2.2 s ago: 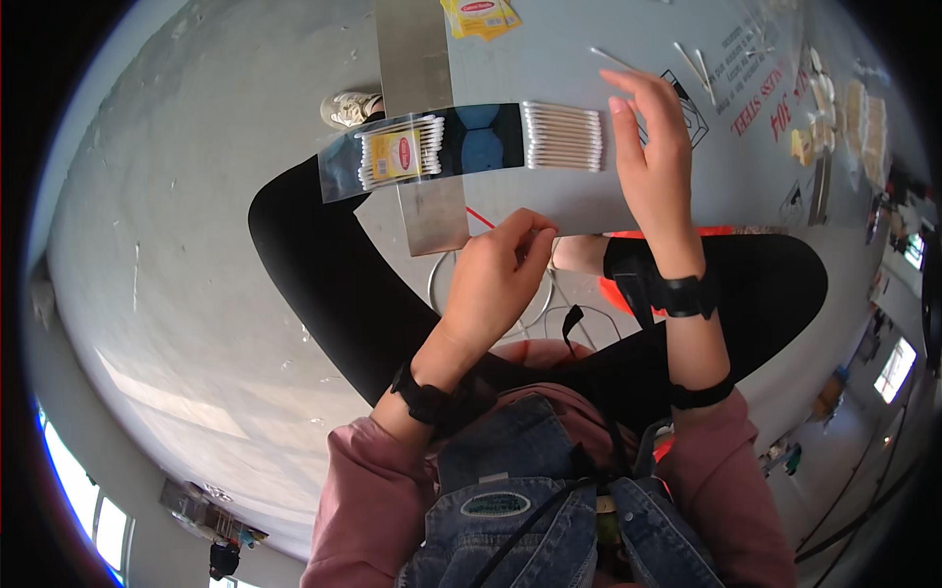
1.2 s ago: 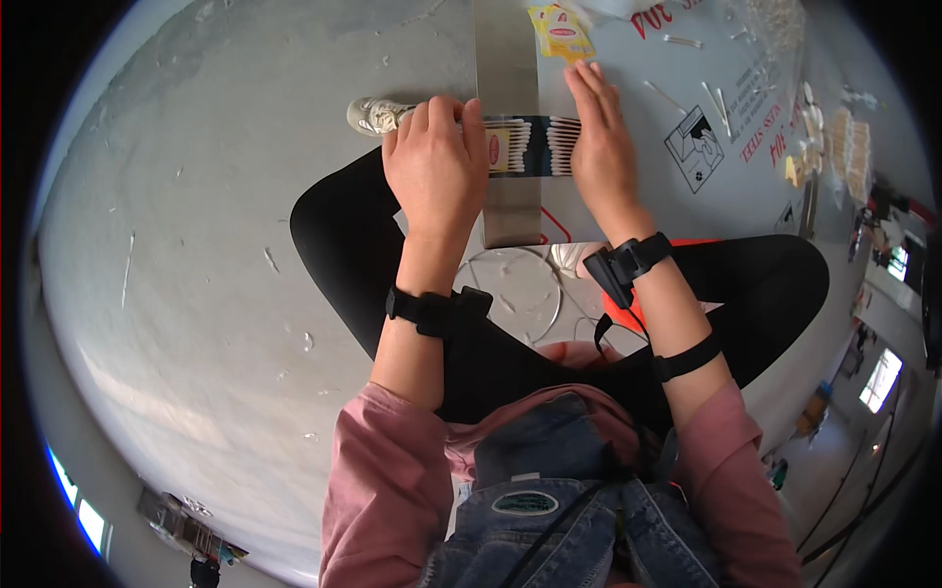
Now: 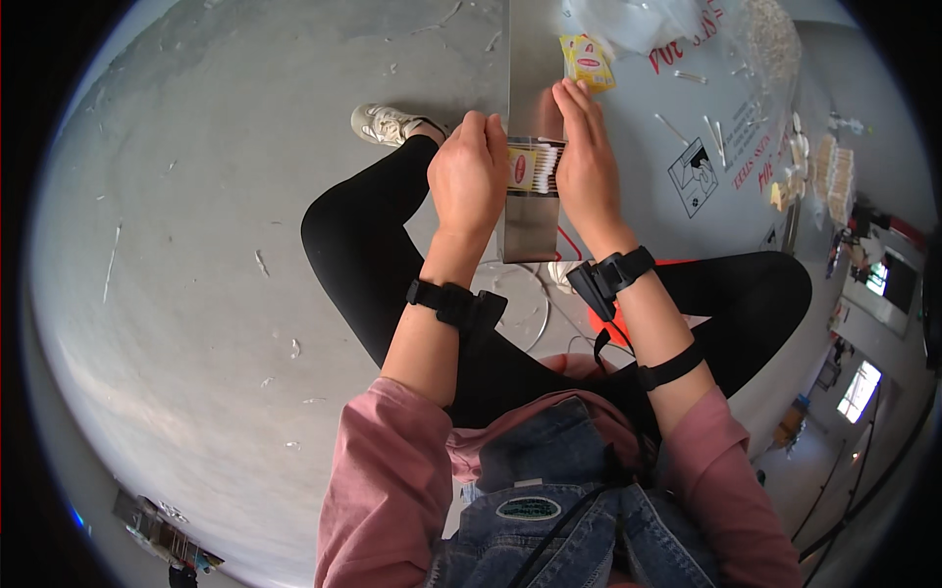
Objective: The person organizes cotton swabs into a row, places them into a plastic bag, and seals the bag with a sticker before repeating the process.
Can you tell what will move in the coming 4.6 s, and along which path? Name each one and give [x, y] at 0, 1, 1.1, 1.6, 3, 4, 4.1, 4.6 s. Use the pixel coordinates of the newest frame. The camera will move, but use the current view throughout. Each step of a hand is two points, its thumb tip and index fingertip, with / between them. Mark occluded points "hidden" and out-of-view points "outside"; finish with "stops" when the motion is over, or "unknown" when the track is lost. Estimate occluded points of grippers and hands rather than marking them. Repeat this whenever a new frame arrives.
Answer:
clear bag of cotton swabs with yellow label: [517, 168] [531, 168] [535, 168] [522, 167] [499, 163] [441, 170] [442, 170] [469, 174]
left hand: [498, 119]/[485, 142] [514, 133]/[523, 116] [521, 139]/[536, 120] [504, 122]/[497, 110] [476, 109]/[461, 143] [541, 133]/[512, 81] [540, 138]/[511, 85] [561, 142]/[577, 110]
right hand: [571, 129]/[557, 87] [573, 138]/[557, 94] [572, 137]/[556, 95] [568, 134]/[555, 94] [617, 131]/[591, 95] [709, 191]/[707, 167] [703, 200]/[706, 174] [866, 325]/[871, 303]

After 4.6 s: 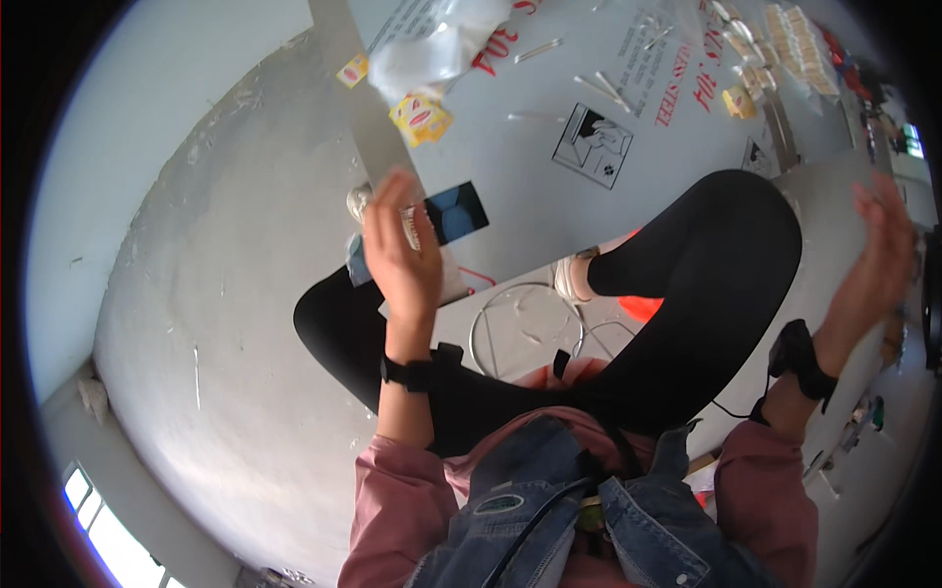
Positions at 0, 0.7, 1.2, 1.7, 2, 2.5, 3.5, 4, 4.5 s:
bunch of wooden cotton swabs: hidden [531, 87] [574, 87] [570, 94] [567, 98] [571, 102] [569, 110] [572, 113] [566, 99]
left hand: [418, 204]/[408, 175] [529, 92]/[531, 59] [559, 103]/[567, 85] [564, 128]/[574, 112] [542, 125]/[558, 92] [542, 100]/[556, 84] [539, 132]/[546, 101] [551, 132]/[557, 111] [563, 140]/[538, 74]
right hand: [875, 212]/[872, 176] [562, 82]/[560, 76] outside [579, 102]/[566, 68] [670, 61]/[639, 24] [607, 67]/[587, 43] [627, 104]/[622, 89] [586, 87]/[580, 77] [584, 77]/[576, 69]

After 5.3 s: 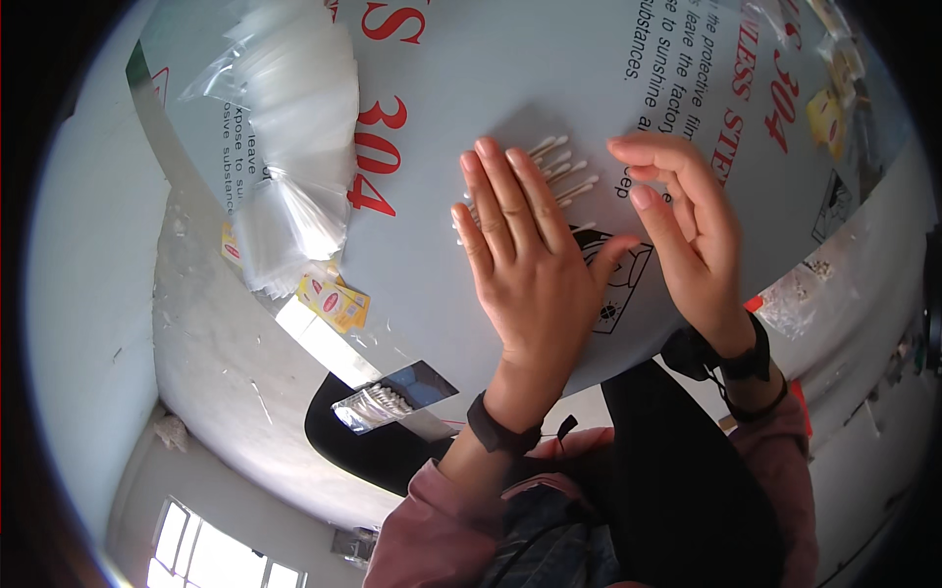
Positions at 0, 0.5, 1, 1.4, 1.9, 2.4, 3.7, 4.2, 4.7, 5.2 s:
bunch of wooden cotton swabs: [548, 176] [536, 189] [516, 194] [530, 195] [543, 190] hidden [545, 194] [564, 222] [476, 315] [474, 335]
left hand: [639, 238]/[516, 157] [593, 264]/[480, 184] [403, 273]/[360, 178] [587, 262]/[455, 161] [615, 257]/[496, 171] unknown
right hand: [637, 187]/[624, 158] [628, 206]/[603, 207] [622, 173]/[575, 87] [636, 171]/[606, 121] [628, 196]/[609, 212] [626, 188]/[598, 194] [606, 180]/[569, 155] [701, 149]/[688, 111] outside [468, 298]/[455, 268]

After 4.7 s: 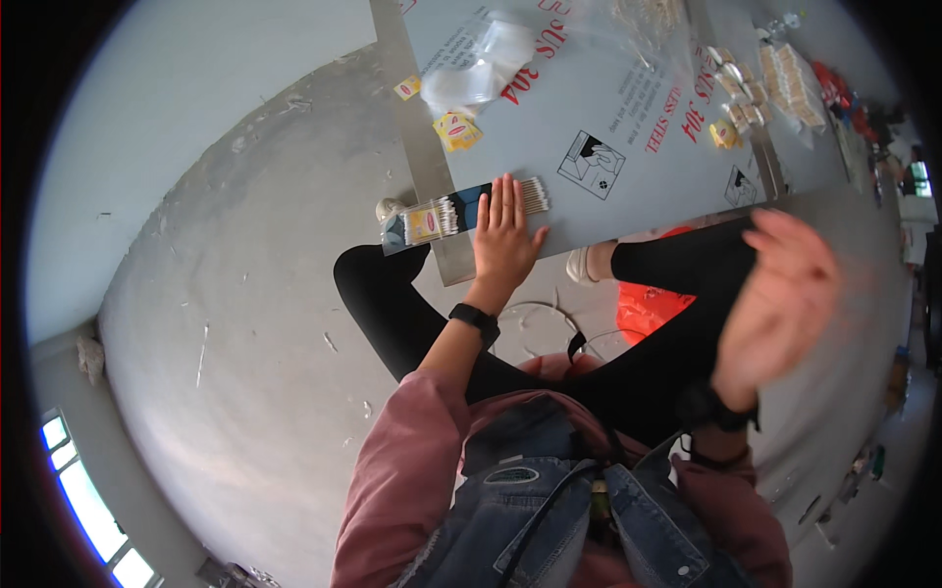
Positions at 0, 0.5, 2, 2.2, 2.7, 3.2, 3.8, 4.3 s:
clear bag of cotton swabs with yellow label: [417, 225] [417, 225] [448, 225] [448, 224] [449, 222] [447, 222] [447, 221] [440, 224]
bunch of wooden cotton swabs: [523, 197] [517, 209] [466, 218] [466, 217] [466, 217] [469, 216] [463, 216] [457, 217]
left hand: [545, 225]/[515, 178] [480, 192]/[464, 164] [426, 186]/[428, 212] [428, 185]/[430, 213] [431, 185]/[431, 212] [430, 184]/[431, 210] [433, 183]/[431, 211] [411, 192]/[415, 220]
right hand: [810, 270]/[803, 221] [526, 177]/[528, 154] [483, 180]/[465, 150] [481, 180]/[461, 150] [477, 187]/[450, 157] [481, 187]/[448, 161] [444, 178]/[434, 158] [464, 176]/[459, 158]

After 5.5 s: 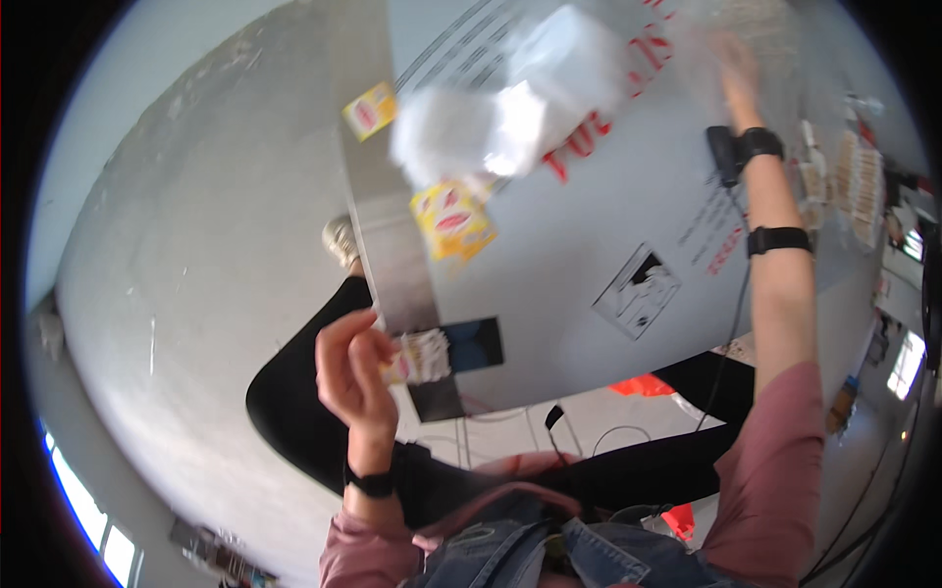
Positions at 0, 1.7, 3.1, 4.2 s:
clear bag of cotton swabs with yellow label: [409, 359] [395, 340] [396, 335] [382, 367]
bunch of wooden cotton swabs: hidden [544, 266] [544, 266] [522, 293]
left hand: [346, 335]/[359, 314] [387, 333]/[379, 314] [391, 336]/[379, 313] [491, 307]/[502, 276]
right hand: [691, 38]/[695, 28] [456, 325]/[448, 312] [464, 335]/[455, 329] [558, 300]/[550, 296]

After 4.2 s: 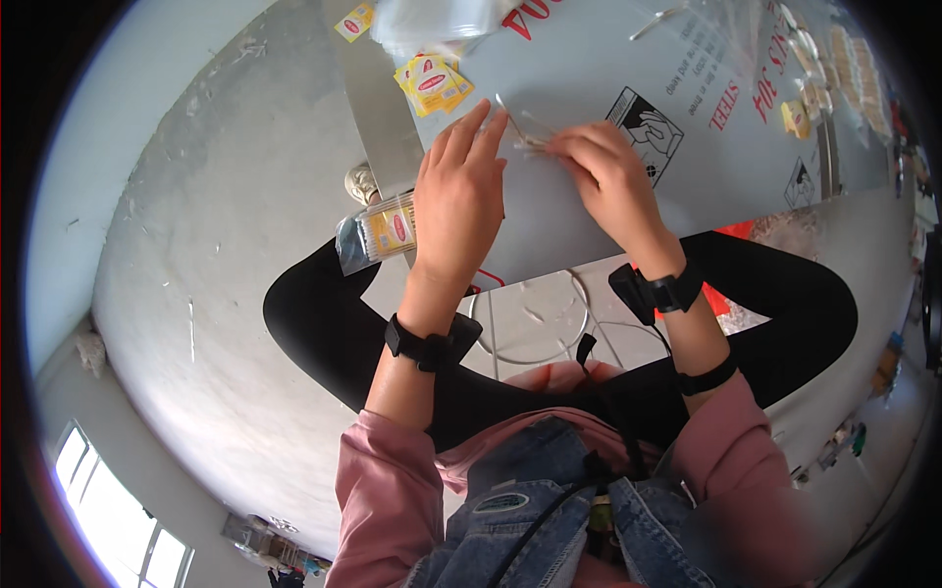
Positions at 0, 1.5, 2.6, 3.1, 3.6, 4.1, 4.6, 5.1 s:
bunch of wooden cotton swabs: [527, 140] [553, 156] [540, 156] [579, 170] [563, 163] [546, 169] stops
left hand: [499, 162]/[502, 122] [525, 176]/[529, 154] [523, 185]/[524, 140] [598, 239]/[565, 160] [565, 195]/[527, 124] [495, 210]/[436, 160] [520, 194]/[466, 148] [512, 165]/[456, 123]
right hand: [572, 157]/[560, 148] [591, 176]/[593, 174] [559, 138]/[543, 130] [625, 157]/[615, 138] [600, 125]/[584, 89] [591, 106]/[596, 105] [574, 142]/[561, 142] [608, 132]/[585, 109]

